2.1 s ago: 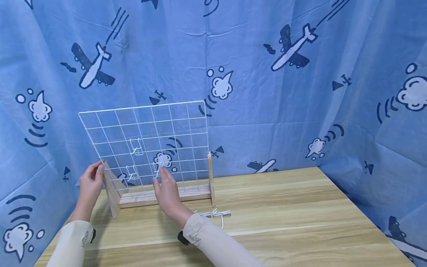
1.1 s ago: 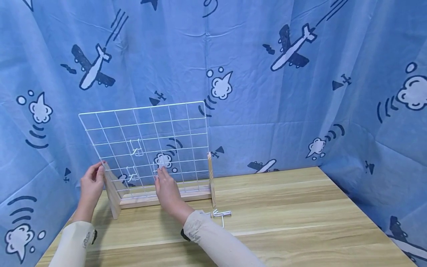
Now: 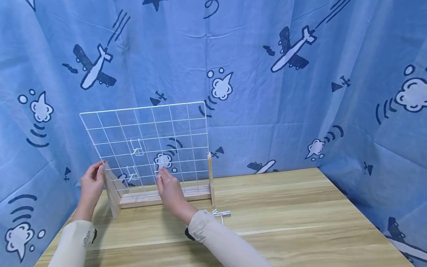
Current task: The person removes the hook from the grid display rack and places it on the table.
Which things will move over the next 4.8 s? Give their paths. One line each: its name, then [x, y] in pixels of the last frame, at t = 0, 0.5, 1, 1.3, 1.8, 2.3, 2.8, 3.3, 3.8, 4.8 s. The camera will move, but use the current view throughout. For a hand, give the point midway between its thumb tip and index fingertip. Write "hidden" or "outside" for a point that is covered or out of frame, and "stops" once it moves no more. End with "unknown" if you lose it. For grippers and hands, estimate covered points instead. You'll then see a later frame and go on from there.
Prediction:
white metal display hook: [160, 168] [160, 167] [161, 167] [161, 167] [165, 168] [171, 170] [176, 173] [177, 179] [179, 187] [179, 199]
right hand: [166, 173] [165, 171] [167, 172] [168, 172] [173, 172] [180, 173] [184, 175] [186, 182] [189, 190] [189, 201]

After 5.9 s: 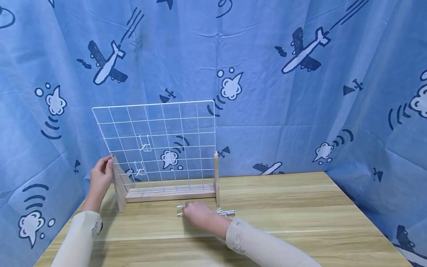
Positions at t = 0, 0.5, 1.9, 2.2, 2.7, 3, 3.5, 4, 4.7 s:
right hand: [195, 213] [194, 216] [191, 224] [192, 226] [191, 224] [187, 219] [183, 203] [177, 184] [164, 170]

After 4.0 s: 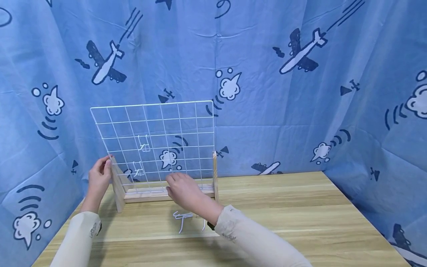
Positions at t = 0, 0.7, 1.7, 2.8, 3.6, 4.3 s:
right hand: [175, 184] [163, 170] [150, 152] [145, 146] [146, 148] [148, 145]

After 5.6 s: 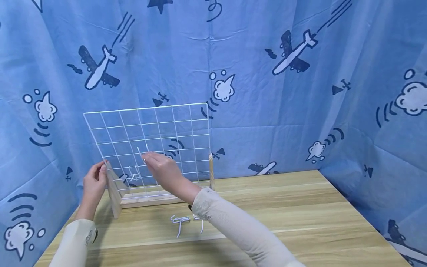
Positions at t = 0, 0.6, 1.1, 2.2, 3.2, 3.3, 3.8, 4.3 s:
white metal display hook: [144, 154] [156, 161] [170, 165] [186, 175] [201, 185] [201, 185] [206, 194] [208, 202]
right hand: [151, 160] [163, 166] [178, 171] [196, 180] [211, 190] [211, 191] [216, 199] [218, 207]

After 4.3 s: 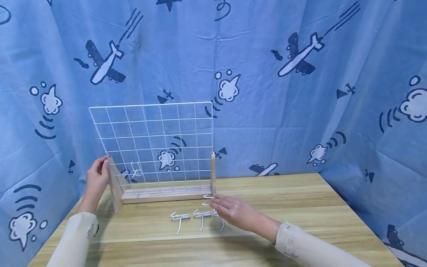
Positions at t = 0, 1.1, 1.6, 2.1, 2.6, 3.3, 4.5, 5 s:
white metal display hook: [210, 201] [210, 219] [210, 223] [209, 224] [208, 224] [208, 224] [214, 223] [214, 223]
right hand: [220, 205] [224, 222] [224, 225] [220, 230] [218, 233] [218, 234] [203, 206] [192, 190]

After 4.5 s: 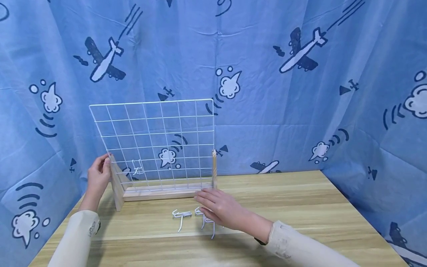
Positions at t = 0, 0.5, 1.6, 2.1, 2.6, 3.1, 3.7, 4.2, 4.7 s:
right hand: [204, 204] [193, 188] [161, 175] [150, 173] [145, 175] [143, 174] stops

